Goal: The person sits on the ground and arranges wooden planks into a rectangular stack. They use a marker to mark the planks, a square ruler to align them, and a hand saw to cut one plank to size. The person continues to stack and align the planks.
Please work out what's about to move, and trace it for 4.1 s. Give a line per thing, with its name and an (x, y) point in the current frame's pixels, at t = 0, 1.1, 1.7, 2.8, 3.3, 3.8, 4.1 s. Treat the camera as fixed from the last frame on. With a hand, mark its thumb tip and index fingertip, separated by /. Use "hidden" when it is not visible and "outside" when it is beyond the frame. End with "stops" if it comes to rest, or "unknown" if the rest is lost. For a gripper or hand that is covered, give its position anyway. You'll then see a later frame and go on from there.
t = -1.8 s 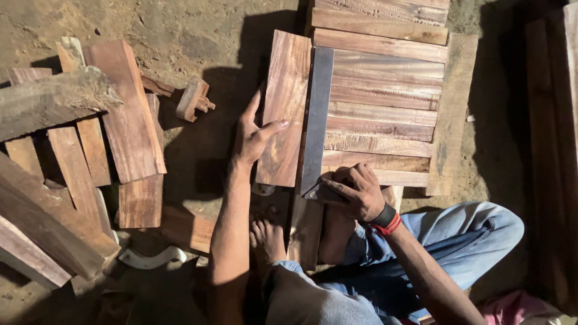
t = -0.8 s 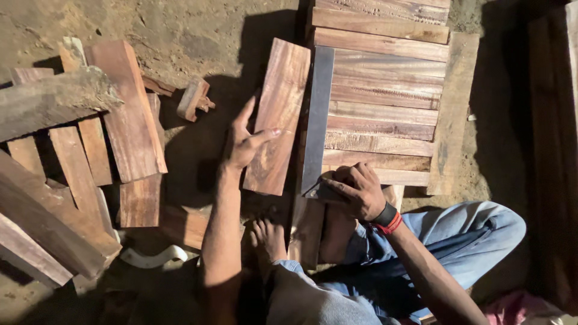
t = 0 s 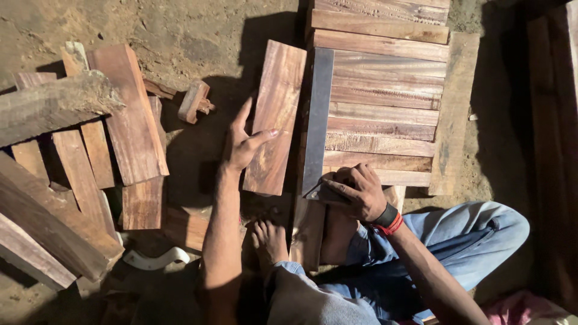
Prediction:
short reddish wooden plank: (275, 117) (227, 200) (222, 204) stops
metal try square: (317, 134) (317, 120) (466, 112) (461, 135) (450, 132) (472, 142) (461, 146)
hand saw with white handle: (135, 259) (135, 259) (123, 254) outside outside (170, 89) (244, 83)
left hand: (274, 132)/(256, 96) (234, 202)/(209, 184) (136, 238)/(120, 235) (288, 202)/(284, 194) (264, 234)/(258, 227) (193, 188)/(198, 184) (238, 177)/(242, 177)
right hand: (333, 203)/(326, 177) (331, 190)/(326, 168) (436, 150)/(455, 141) (434, 152)/(456, 145) (426, 144)/(448, 137) (440, 145)/(464, 134) (375, 138)/(381, 111)

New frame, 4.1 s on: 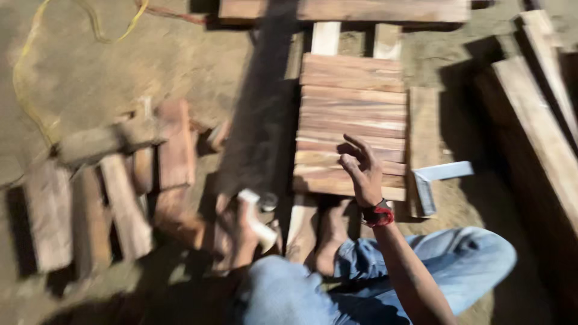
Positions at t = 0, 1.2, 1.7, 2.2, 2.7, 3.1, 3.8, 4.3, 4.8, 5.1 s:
hand saw with white handle: (255, 126) (327, 148) (324, 147) (320, 146) stops
left hand: (246, 198)/(250, 201) (309, 210)/(302, 202) (306, 205)/(303, 203) stops
right hand: (346, 158)/(350, 139) (327, 164)/(351, 162) (321, 137)/(345, 110) (308, 130)/(327, 106) (310, 125)/(321, 104) stops

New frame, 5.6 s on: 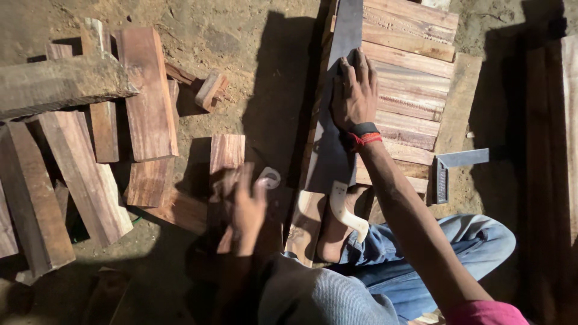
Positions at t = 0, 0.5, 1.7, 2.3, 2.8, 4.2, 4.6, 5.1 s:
short reddish wooden plank: (225, 185) (245, 185) (298, 84) (303, 90) (303, 87) (307, 73) (307, 74) (299, 85)
left hand: (263, 181)/(247, 164) (249, 201)/(230, 166) (292, 96)/(293, 76) (294, 98)/(294, 76) (298, 98)/(299, 74) (300, 80)/(303, 64) (300, 82)/(302, 64) (293, 94)/(295, 73)

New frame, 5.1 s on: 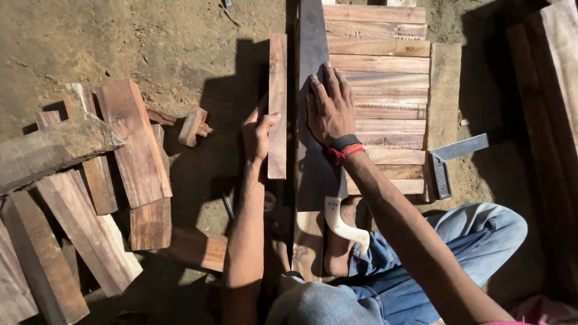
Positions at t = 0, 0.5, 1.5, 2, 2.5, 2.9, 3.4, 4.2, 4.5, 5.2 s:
short reddish wooden plank: (277, 107) (280, 105) (280, 73) (281, 74) (243, 132) (229, 147) stops
hand saw with white handle: (315, 131) (316, 131) (315, 129) (316, 131) (315, 131) (315, 130) (309, 129) (155, 156) (164, 162) (164, 162)
small tape measure: (268, 201) (268, 201) (268, 201) (268, 201) (268, 201) hidden hidden (261, 196) (264, 214) (354, 224)
left hand: (274, 115)/(273, 93) (276, 114)/(276, 96) (278, 78)/(280, 74) (276, 78)/(276, 64) (263, 141)/(242, 117) (295, 177)/(284, 167) (295, 179)/(289, 175) (130, 210)/(117, 206) (230, 225)/(230, 219) (234, 214)/(233, 207)
right hand: (310, 96)/(313, 75) (310, 95)/(313, 75) (310, 95)/(313, 75) (311, 95)/(313, 76) (310, 95)/(313, 75) (309, 95)/(312, 74) (303, 89)/(309, 59) (269, 207)/(260, 185) (264, 225)/(260, 198) (358, 215)/(344, 215)

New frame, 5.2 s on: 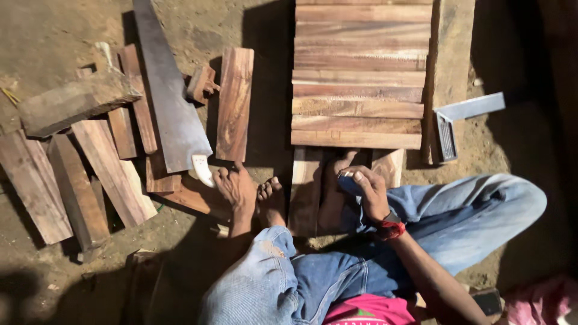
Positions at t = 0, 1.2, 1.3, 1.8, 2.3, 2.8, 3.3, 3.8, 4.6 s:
small tape measure: (350, 181) (354, 165) (404, 155) (415, 145) (414, 147) (413, 148) (420, 152) stops
pink-capped marker pen: hidden (280, 140) (256, 128) (281, 125) (273, 130) (273, 138) (280, 143) stops
left hand: (243, 176)/(242, 170) (296, 156)/(297, 156) (280, 143)/(279, 143) (295, 138)/(284, 144) (306, 137)/(306, 133) (312, 137)/(314, 134) (313, 141)/(315, 138) stops
right hand: (357, 174)/(344, 175) (351, 171)/(351, 157) (390, 157)/(399, 143) (413, 144)/(430, 131) (405, 145)/(426, 139) (401, 147)/(423, 140) (413, 149)/(428, 147) (418, 149)/(419, 144) (417, 149)/(419, 144)

